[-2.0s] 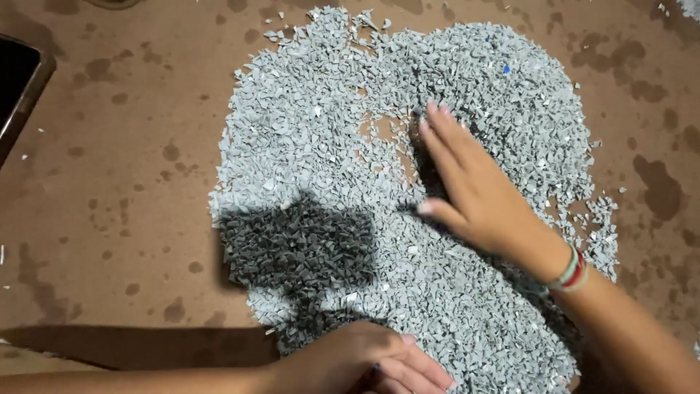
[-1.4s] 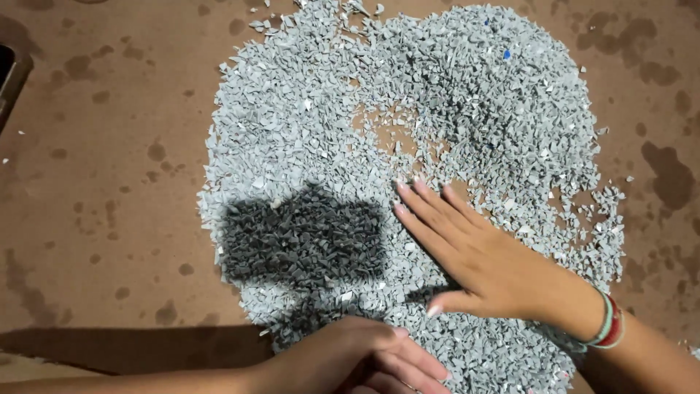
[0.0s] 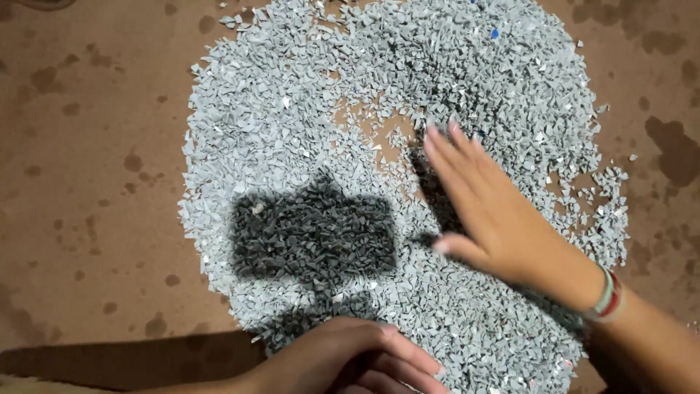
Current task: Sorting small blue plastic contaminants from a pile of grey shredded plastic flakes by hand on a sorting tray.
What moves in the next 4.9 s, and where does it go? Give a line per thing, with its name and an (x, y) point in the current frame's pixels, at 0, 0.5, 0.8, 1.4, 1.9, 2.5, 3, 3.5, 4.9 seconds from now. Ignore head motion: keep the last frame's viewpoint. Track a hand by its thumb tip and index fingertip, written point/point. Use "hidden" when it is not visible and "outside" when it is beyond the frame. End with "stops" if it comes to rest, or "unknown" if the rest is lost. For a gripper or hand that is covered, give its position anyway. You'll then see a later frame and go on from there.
left hand: (411, 349)/(434, 369) (411, 337)/(435, 372) (416, 351)/(438, 371) (415, 344)/(438, 369) (400, 333)/(436, 373) (396, 329)/(438, 371) (397, 336)/(437, 372) (393, 332)/(434, 367) outside
right hand: (435, 248)/(427, 145) (444, 321)/(400, 217) (495, 171)/(500, 148) (468, 162)/(484, 147) (484, 161)/(499, 144) (476, 164)/(484, 146) (468, 168)/(475, 151) (471, 166)/(483, 153) (435, 292)/(427, 271)

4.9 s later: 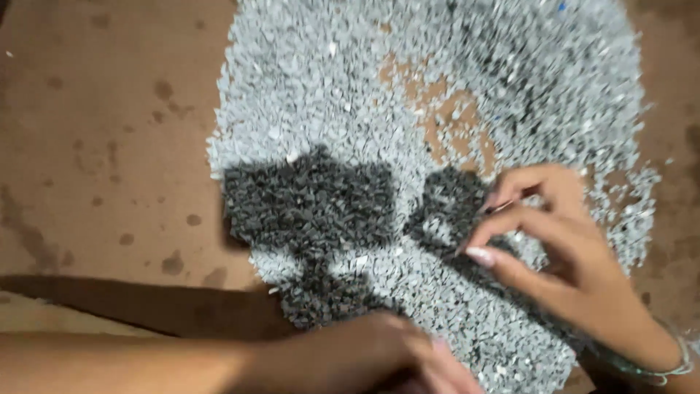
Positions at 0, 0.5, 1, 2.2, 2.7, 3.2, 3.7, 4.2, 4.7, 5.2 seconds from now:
left hand: (425, 380)/outside outside (442, 387)/outside (438, 364)/outside (427, 329)/(454, 374) (431, 341)/(454, 387) (440, 341)/(468, 381) (436, 338)/(463, 380) (432, 328)/(462, 372) (439, 342)/(440, 357)
right hand: (474, 265)/(468, 242) (432, 282)/(439, 263) (427, 286)/(432, 266) (428, 278)/(436, 262) (498, 359)/(497, 360) (509, 267)/(549, 228) (508, 122)/(526, 115) (505, 125)/(515, 116) (508, 122)/(524, 106) (490, 160)/(497, 140)

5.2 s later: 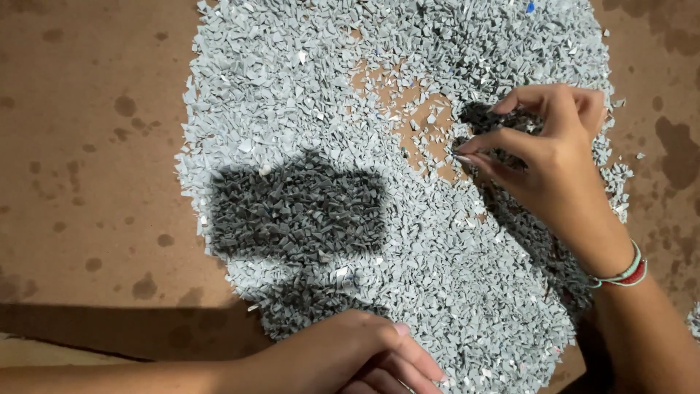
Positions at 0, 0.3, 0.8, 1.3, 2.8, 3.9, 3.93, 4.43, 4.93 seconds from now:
tiny blue plastic fleck: hidden hidden hidden hidden (456, 159) (450, 170) (452, 176) hidden hidden
left hand: (417, 355)/(418, 370) (419, 357)/(402, 362) (409, 348)/(445, 376) (409, 351)/(438, 375) (403, 342)/(442, 375) (404, 343)/(443, 375) (404, 345)/(445, 376) (402, 338)/(428, 380) (407, 338)/(420, 372)
right hand: (465, 165)/(470, 145) (463, 164)/(468, 147) (463, 165)/(467, 147) (460, 165)/(467, 149) (463, 168)/(470, 146) (457, 185)/(462, 163) (459, 190)/(464, 166) (429, 382)/(433, 377) outside

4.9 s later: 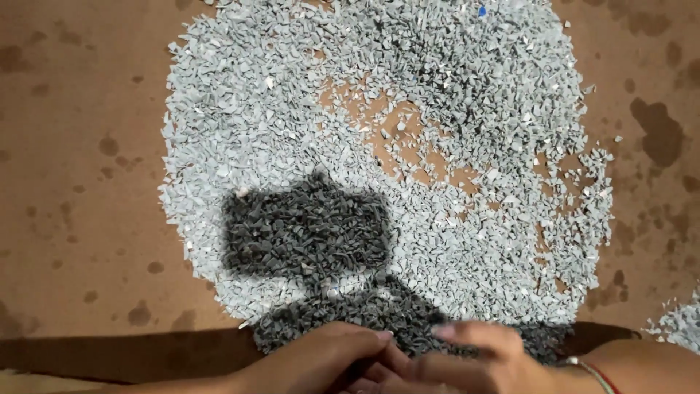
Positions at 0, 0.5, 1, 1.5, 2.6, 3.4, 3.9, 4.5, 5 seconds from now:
left hand: (392, 340)/(406, 373) (395, 333)/(421, 377) (404, 345)/(422, 367) (407, 351)/(421, 368) (393, 341)/(417, 364) (387, 325)/(419, 368) (384, 321)/(419, 367) (384, 330)/(412, 370) (384, 341)/(416, 368)
right hand: outside (499, 241)/(497, 184) (507, 228)/(497, 184) (519, 224)/(499, 185) (444, 149)/(443, 126) (423, 136)/(427, 116) (437, 141)/(447, 124) (409, 365)/(393, 340) (504, 131)/(489, 119)

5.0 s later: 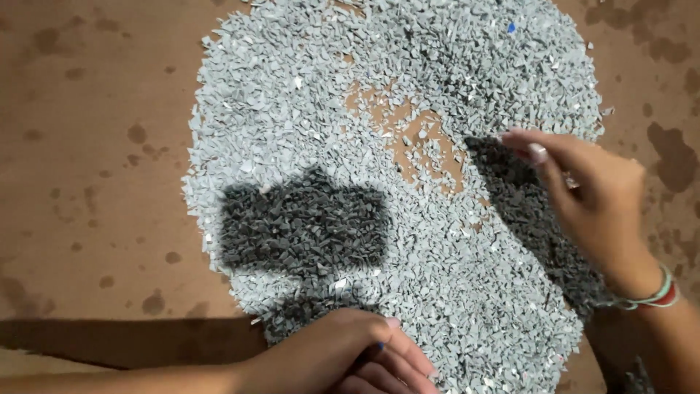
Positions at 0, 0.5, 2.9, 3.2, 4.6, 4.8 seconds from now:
left hand: (402, 348)/(431, 377) (407, 343)/(432, 373) (398, 338)/(424, 380) (397, 339)/(416, 383) (397, 362)/outside (406, 370)/outside
right hand: (530, 150)/(516, 137) (473, 213)/(458, 158) unknown

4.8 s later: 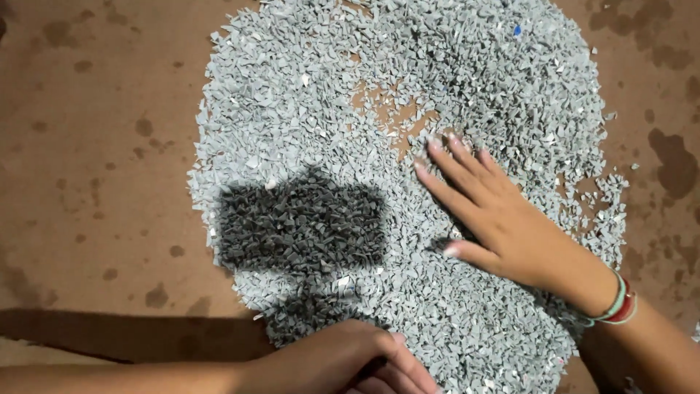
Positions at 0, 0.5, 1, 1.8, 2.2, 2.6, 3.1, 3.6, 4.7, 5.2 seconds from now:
left hand: (413, 367)/(438, 393) (408, 343)/(436, 389) (408, 340)/(439, 384) (407, 341)/(438, 381) (397, 333)/(427, 371) (400, 344)/(427, 378) (404, 346)/(403, 370) (405, 344)/(431, 391) (408, 338)/(432, 386) (407, 338)/(434, 382)
right hand: (442, 254)/(419, 167) (474, 223)/(466, 172) (461, 145)/(470, 122) (455, 190)/(474, 164) (456, 375)/(439, 379) (417, 372)/outside (396, 362)/(400, 373) (445, 124)/(453, 105) (436, 244)/(404, 150) (425, 108)/(429, 89)

